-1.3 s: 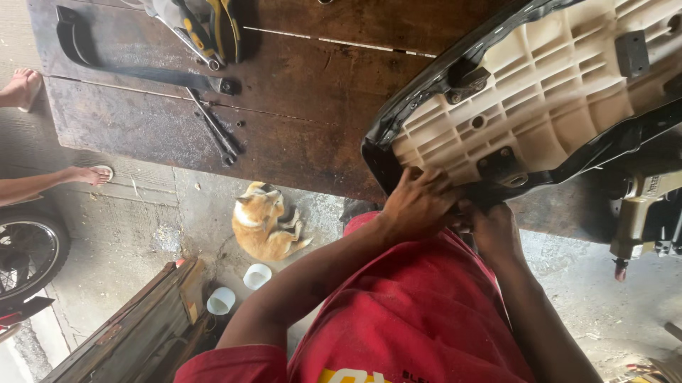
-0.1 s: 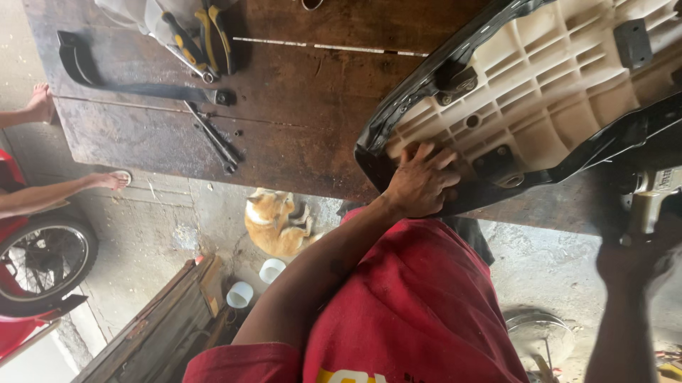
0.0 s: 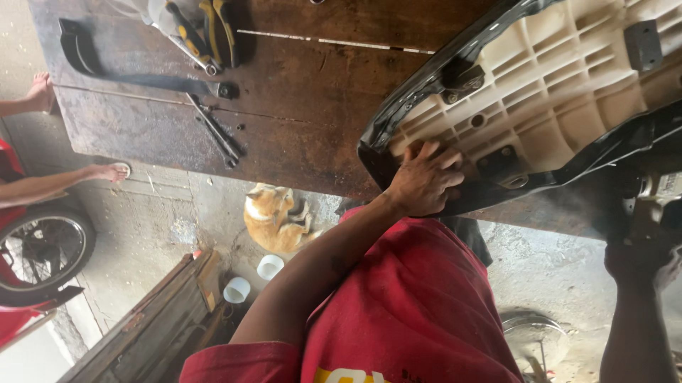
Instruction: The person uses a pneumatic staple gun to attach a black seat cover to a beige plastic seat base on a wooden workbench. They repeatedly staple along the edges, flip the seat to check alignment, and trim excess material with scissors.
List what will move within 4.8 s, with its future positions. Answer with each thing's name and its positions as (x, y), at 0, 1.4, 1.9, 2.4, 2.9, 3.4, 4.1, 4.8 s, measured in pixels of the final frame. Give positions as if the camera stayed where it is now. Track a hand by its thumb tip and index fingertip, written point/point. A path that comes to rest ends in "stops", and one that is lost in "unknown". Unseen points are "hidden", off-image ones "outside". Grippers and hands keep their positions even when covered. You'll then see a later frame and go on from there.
motorcycle seat with black cover and beige base: (575, 72) (592, 89) (591, 86) (601, 97) (610, 94) (584, 137) (557, 83) (521, 16)
gold pneumatic staple gun: (648, 213) (483, 233) (616, 288) (657, 273) (656, 230) (625, 237) stops
left hand: (453, 198)/(453, 187) (475, 204)/(489, 194) (473, 206)/(483, 195) (557, 182)/(544, 148) (551, 201)/(551, 165) (540, 160)/(524, 135) (531, 101)/(508, 31) (519, 8)/outside
right hand: (618, 223)/(655, 209) (527, 247)/(538, 248) (633, 300)/(636, 317) (633, 273)/(645, 283) (603, 224)/(655, 212) (561, 207)/(617, 155) (494, 122)/(561, 37) (484, 100)/outside

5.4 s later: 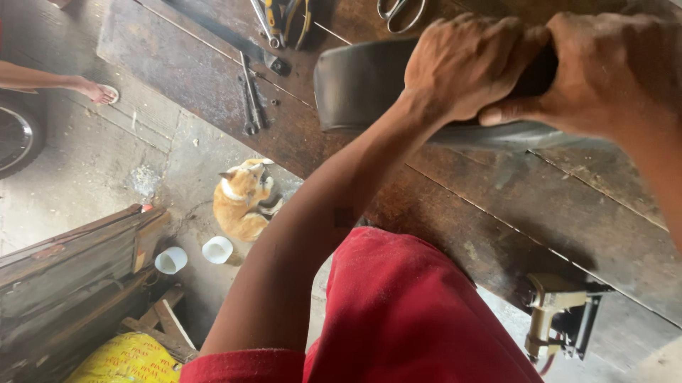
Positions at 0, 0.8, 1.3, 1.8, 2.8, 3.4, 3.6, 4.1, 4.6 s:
motorcycle seat with black cover and beige base: (527, 85) (527, 88) (538, 80) (544, 65) (537, 167) (529, 177) (526, 182) (527, 192) (535, 198)
gold pneumatic staple gun: (556, 311) (556, 311) (556, 311) (556, 311) (556, 311) (556, 311) (556, 311) (553, 313) (558, 335)
right hand: (497, 130)/(557, 54) (473, 137)/(561, 8) unknown

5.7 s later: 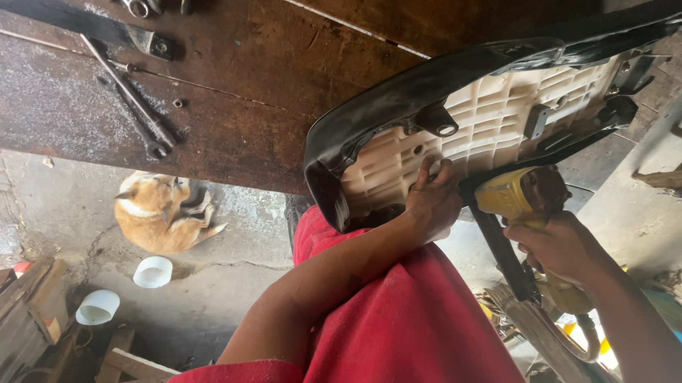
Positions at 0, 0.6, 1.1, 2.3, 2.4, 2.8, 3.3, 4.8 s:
gold pneumatic staple gun: (524, 223) (544, 215) (588, 225) (516, 197) (516, 196) (519, 195) (520, 198) (521, 239)
left hand: (436, 217)/(439, 208) (442, 215)/(444, 201) (439, 218)/(443, 204) (404, 193)/(392, 176) (403, 191)/(391, 180) (407, 194)/(397, 185) (410, 193)/(410, 147) (434, 204)/(445, 160)
right hand: (509, 234)/(511, 235) (527, 222)/(529, 227) (569, 230)/(566, 220) (482, 198)/(527, 184) (480, 197)/(526, 183) (482, 197)/(522, 184) (491, 195)/(528, 182) (503, 245)/(504, 245)

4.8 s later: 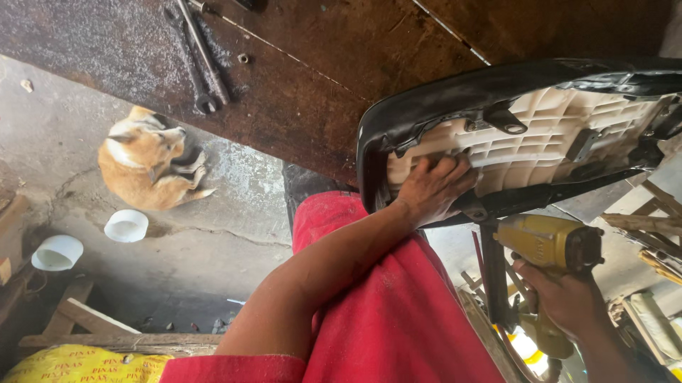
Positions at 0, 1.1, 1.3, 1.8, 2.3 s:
gold pneumatic staple gun: (538, 264) (514, 269) (510, 269) (520, 299) (537, 215)
left hand: (454, 213)/(478, 173) (458, 212)/(478, 179) (455, 216)/(475, 180) (459, 210)/(471, 170) (422, 109)/(422, 50)
right hand: (519, 266)/(517, 265) (488, 268)/(491, 265) (484, 267)/(487, 268) (507, 301)/(508, 297) (519, 219)/(545, 216)

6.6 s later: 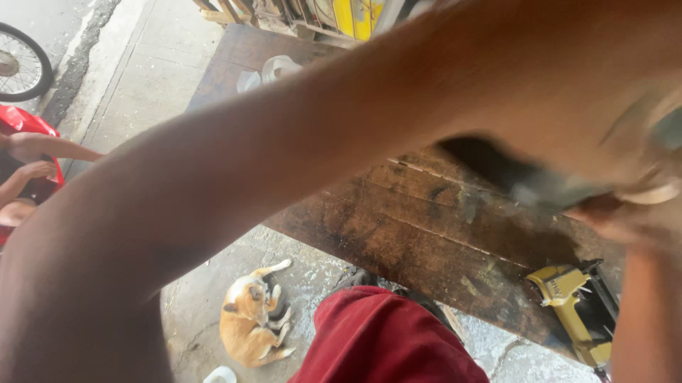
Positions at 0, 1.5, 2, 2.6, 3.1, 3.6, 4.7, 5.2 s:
motorcycle seat with black cover and beige base: (533, 170) (483, 183) (484, 186) (480, 193) (476, 195) (471, 186) (489, 219) (499, 228)
gold pneumatic staple gun: (575, 306) (575, 306) (575, 306) (575, 306) (575, 306) (575, 306) (464, 364) (472, 371)
right hand: (544, 179)/(587, 144) (464, 305)/(469, 305) (463, 306)/(465, 306) (462, 313)/(464, 320) (456, 308)/(457, 312) (520, 327)/(541, 324) outside/(486, 378) outside

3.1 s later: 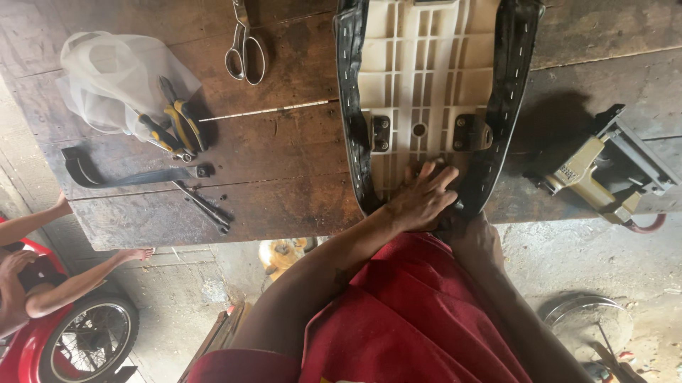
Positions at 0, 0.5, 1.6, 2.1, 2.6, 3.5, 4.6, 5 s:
motorcycle seat with black cover and beige base: (432, 66) (421, 62) (457, 96) (474, 96) (469, 94) (442, 94) (493, 77) (491, 70)
gold pneumatic staple gun: (599, 173) (599, 173) (480, 296) (491, 300) (484, 271) (549, 313) (515, 258) (499, 285)
left hand: (443, 201)/(442, 202) (440, 209)/(440, 191) (459, 219)/(461, 214) (478, 220)/(478, 214) (466, 221)/(478, 211) (477, 207)/(466, 192) (497, 209)/(509, 193) (508, 196)/(517, 182)
right hand: (455, 215)/(458, 213) (527, 207)/(548, 193) (470, 312)/(505, 277) (489, 315)/(500, 308) (485, 284)/(509, 256) (543, 329)/(567, 317) (538, 287)/(565, 259) (521, 311)/(555, 276)

